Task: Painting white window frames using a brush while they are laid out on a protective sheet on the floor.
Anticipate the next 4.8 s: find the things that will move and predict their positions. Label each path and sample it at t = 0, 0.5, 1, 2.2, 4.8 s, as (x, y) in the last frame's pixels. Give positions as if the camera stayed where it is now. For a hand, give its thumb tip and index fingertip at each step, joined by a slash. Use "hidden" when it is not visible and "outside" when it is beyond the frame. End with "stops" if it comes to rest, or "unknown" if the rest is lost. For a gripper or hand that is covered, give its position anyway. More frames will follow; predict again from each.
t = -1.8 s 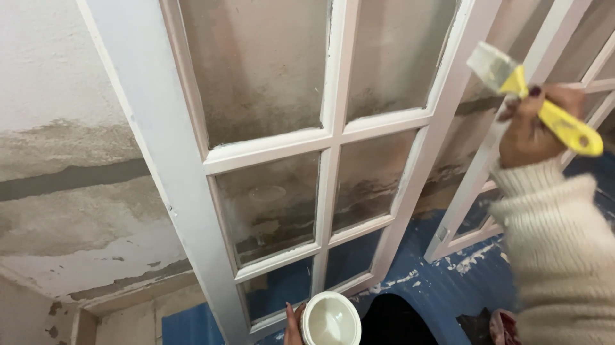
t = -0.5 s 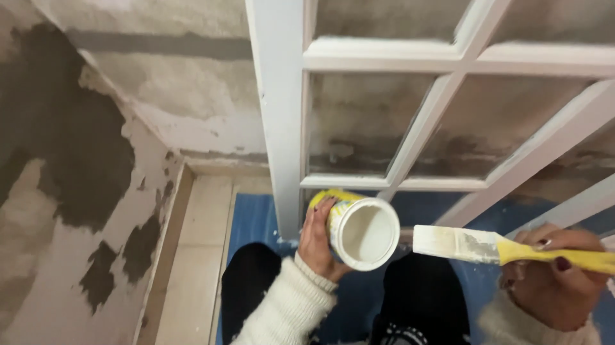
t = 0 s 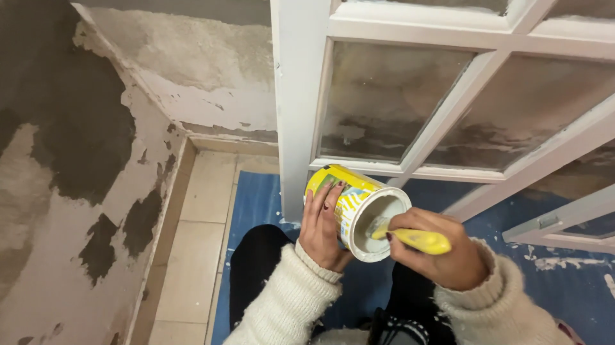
yellow-handled paintbrush: (404, 236) (403, 230) (434, 207) (433, 204) (474, 153)
yellow and white paint can: (358, 211) (355, 213) (346, 211) (346, 212) hidden
left hand: (371, 234)/(337, 195) (372, 239)/(326, 202) (366, 236)/(315, 197) (367, 235)/(308, 197) unknown
right hand: (392, 242)/(391, 231) (396, 231)/(396, 222) (440, 198)/(434, 201) (447, 191)/(435, 196) (445, 165)/(460, 159)

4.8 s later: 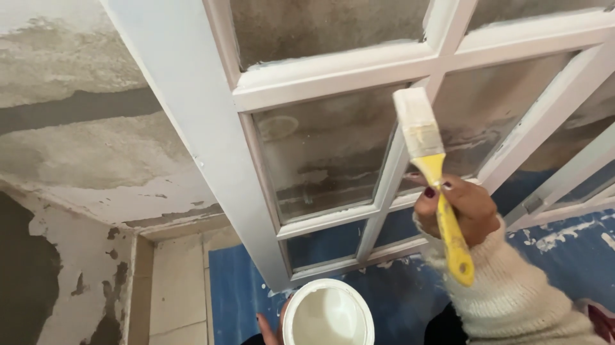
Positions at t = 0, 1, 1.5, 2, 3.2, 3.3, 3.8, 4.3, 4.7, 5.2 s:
yellow-handled paintbrush: (435, 182) (381, 178) (439, 169) (377, 181) (424, 181) (397, 186) (313, 217) (348, 191) (399, 192) (350, 187)
right hand: (410, 202)/(423, 193) (369, 193)/(374, 179) (420, 180)/(445, 175) (365, 185)/(371, 179) (413, 196)/(437, 181) (383, 201)/(407, 186) (306, 229)/(322, 216) (343, 217)/(366, 197) (364, 215)/(384, 194) (352, 203)/(367, 182)

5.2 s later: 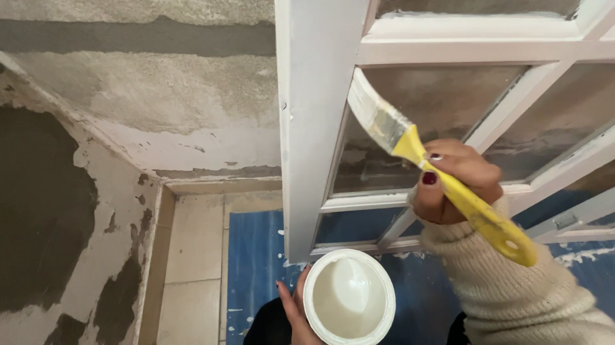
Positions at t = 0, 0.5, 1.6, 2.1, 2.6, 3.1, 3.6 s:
yellow-handled paintbrush: (430, 167) (441, 166) (407, 187) (414, 186) (392, 193) (481, 237) (383, 286)
yellow and white paint can: (348, 297) (345, 297) (343, 299) (345, 301) (333, 298) (331, 283) (329, 283)
left hand: (280, 290)/(312, 269) (319, 304)/(288, 277) (331, 310)/(299, 273) (298, 307)/(305, 275) (317, 311)/(287, 274) (355, 306)/(271, 279) (355, 294)/(280, 299)
right hand: (429, 184)/(449, 164) (445, 188)/(465, 161) (411, 205)/(421, 184) (417, 201)/(421, 183) (398, 213)/(407, 194) (483, 243)/(483, 227) (372, 298)/(371, 281)

